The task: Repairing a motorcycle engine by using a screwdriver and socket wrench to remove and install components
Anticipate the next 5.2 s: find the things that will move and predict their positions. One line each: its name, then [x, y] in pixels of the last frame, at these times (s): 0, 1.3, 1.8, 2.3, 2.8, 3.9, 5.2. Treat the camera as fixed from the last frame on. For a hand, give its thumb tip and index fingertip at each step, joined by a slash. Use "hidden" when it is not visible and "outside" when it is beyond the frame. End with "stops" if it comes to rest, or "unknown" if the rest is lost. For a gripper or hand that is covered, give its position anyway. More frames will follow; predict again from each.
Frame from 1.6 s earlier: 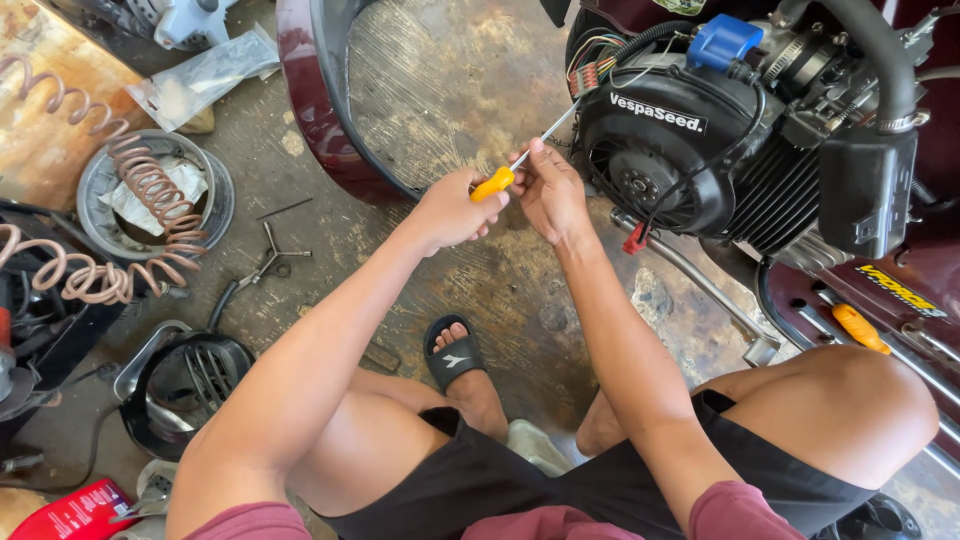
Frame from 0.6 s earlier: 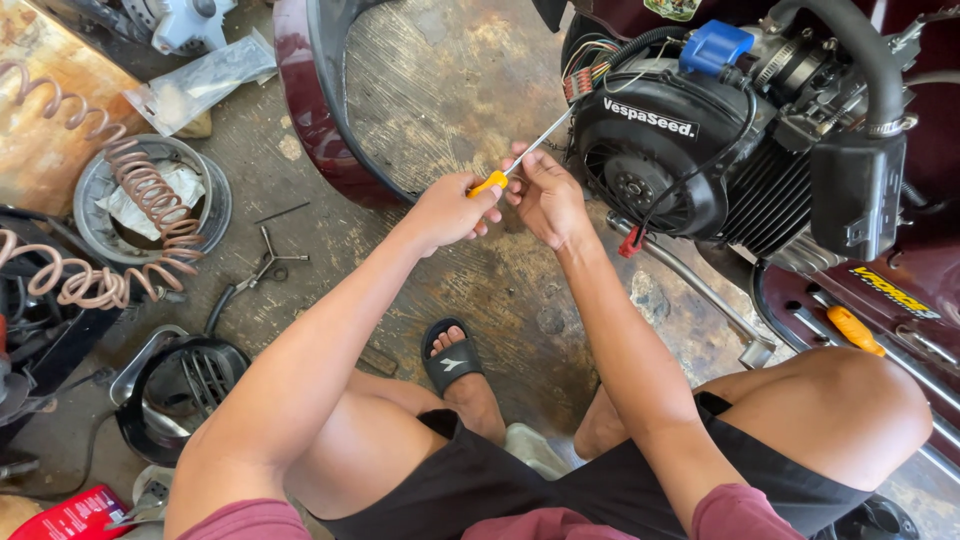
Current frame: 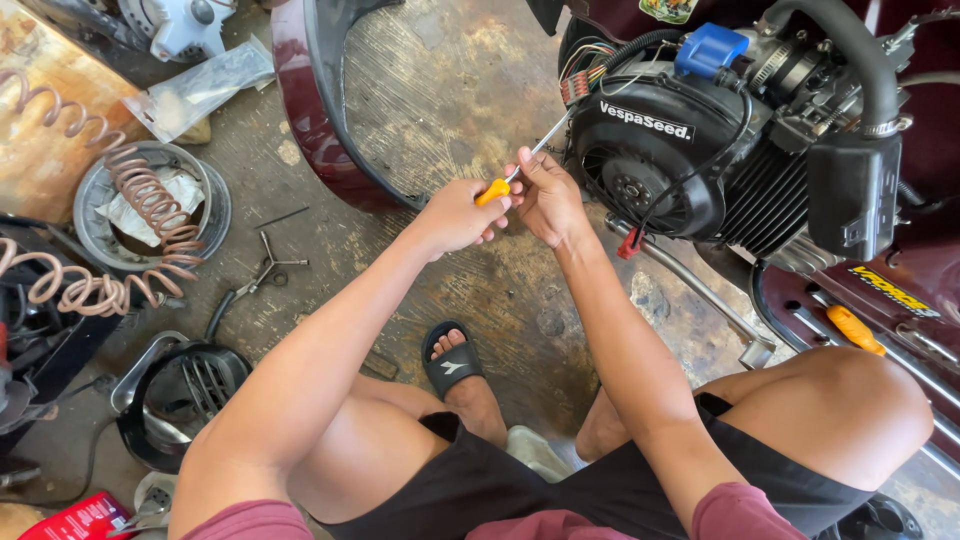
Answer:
yellow-handled screwdriver: [507, 180] [506, 191] [506, 191] [506, 194] [507, 204] [514, 224] [525, 249]
left hand: [505, 203]/[501, 206] [508, 209]/[504, 218] [509, 207]/[504, 213] [510, 208]/[504, 211] [513, 168]/[511, 169] [569, 113]/[561, 120] [560, 116]/[556, 121]
right hand: [528, 151]/[523, 158] [532, 155]/[523, 154] [530, 155]/[523, 160] [530, 157]/[522, 163] [537, 157]/[525, 163] [535, 178]/[532, 183] [537, 205]/[531, 214]

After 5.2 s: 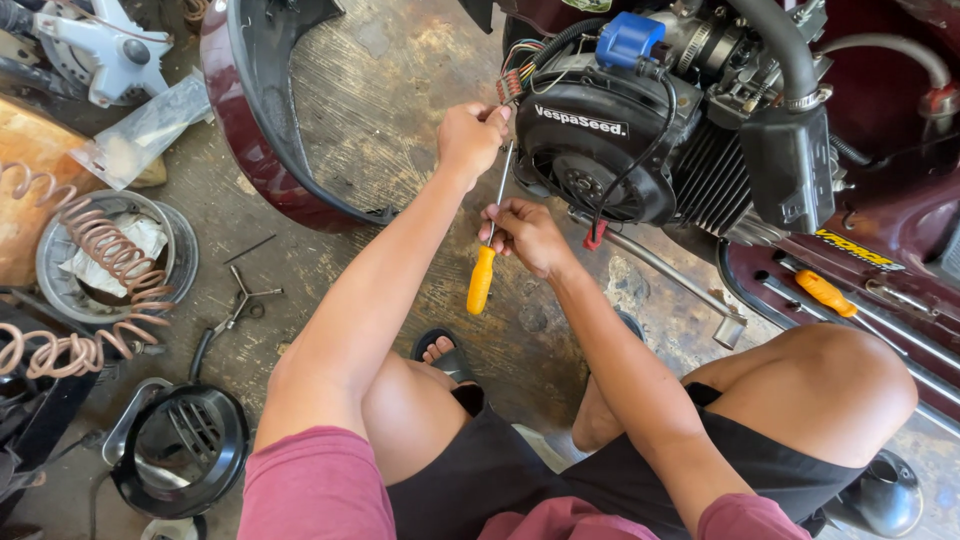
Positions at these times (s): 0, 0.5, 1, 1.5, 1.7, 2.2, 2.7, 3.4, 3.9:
yellow-handled screwdriver: [487, 251] [489, 259] [510, 287] [532, 302] [531, 308] [525, 313] [531, 327] stops
black VespaSeed fan cover: [591, 156] [591, 156] [591, 156] [591, 156] [591, 156] [591, 156] [596, 162] [616, 155] [615, 162]
left hand: [503, 113]/[501, 118] [494, 119]/[495, 128] [476, 242]/[475, 253] [471, 290]/[467, 286] [468, 281]/[467, 275] [469, 173]/[464, 170] [570, 168]/[556, 93] [582, 143]/[587, 72] [583, 157]/[583, 84]
right hand: [492, 206]/[488, 215] [492, 222]/[486, 232] [499, 257]/[498, 267] [517, 278]/[521, 284] [515, 286]/[521, 289] [508, 284]/[512, 282] [584, 254]/[581, 218] [653, 243]/[670, 236] [698, 242]/[706, 235]

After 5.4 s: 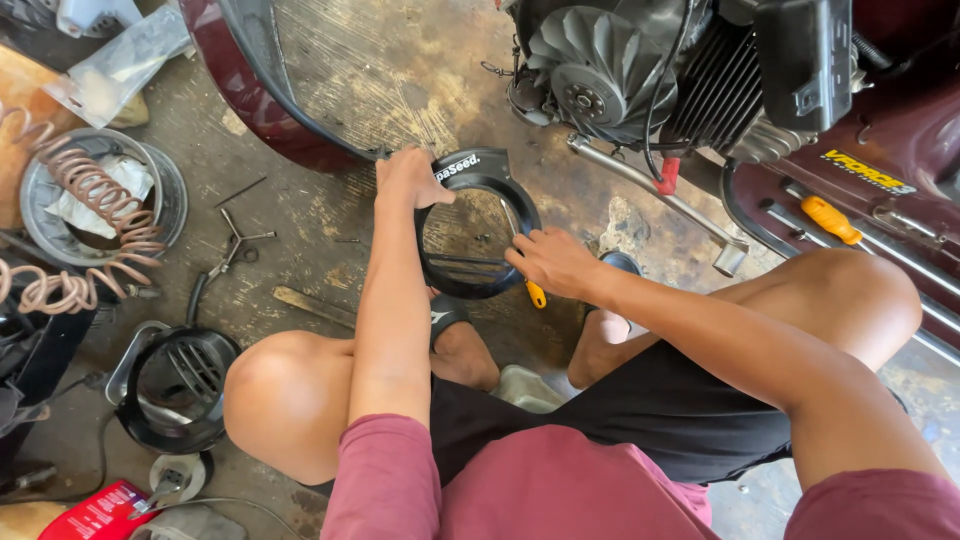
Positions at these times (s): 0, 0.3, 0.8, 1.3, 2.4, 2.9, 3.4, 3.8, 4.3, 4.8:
black VespaSeed fan cover: [477, 228] [479, 232] [472, 218] [475, 200] [457, 84] [434, 68] [432, 76] [422, 73] stops
left hand: [458, 203]/[432, 166] [460, 210]/[435, 186] [453, 200]/[422, 178] [448, 187]/[421, 167] [426, 86]/[406, 88] [408, 78]/[391, 90] [406, 79]/[372, 90] [416, 119]/[419, 128] [495, 75]/[511, 89] [538, 48]/[561, 63]
right hand: [518, 259]/[515, 253] [520, 256]/[521, 251] [531, 255]/[519, 236] [532, 211]/[539, 208] [483, 128]/[481, 127] [465, 93]/[465, 93] [463, 117]/[463, 119] [468, 137]/[461, 157] [526, 160]/[517, 166] [640, 171]/[620, 174]

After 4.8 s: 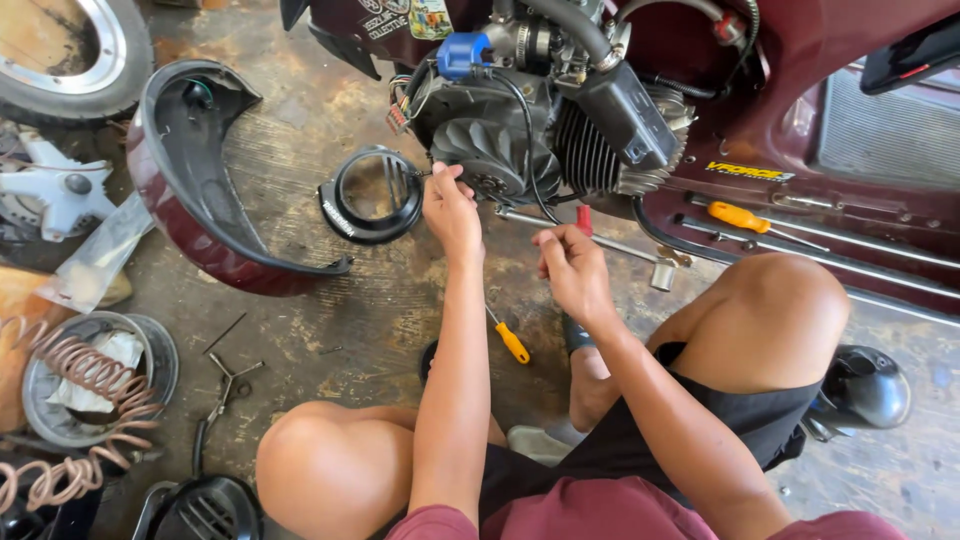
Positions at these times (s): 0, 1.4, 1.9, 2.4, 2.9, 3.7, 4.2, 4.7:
left hand: [438, 167]/[462, 171] [481, 142]/[483, 153] [411, 199]/[417, 196] [422, 212]/[428, 210] [436, 209]/[435, 207] [432, 205]/[429, 201] [397, 146]/[398, 141] [382, 149]/[376, 144]
right hand: [549, 238]/[534, 244] [573, 241]/[587, 213] [554, 253]/[563, 238] [554, 258]/[555, 247] [552, 259]/[552, 249] [551, 258]/[559, 246] [546, 257]/[560, 237] [553, 252]/[564, 231]

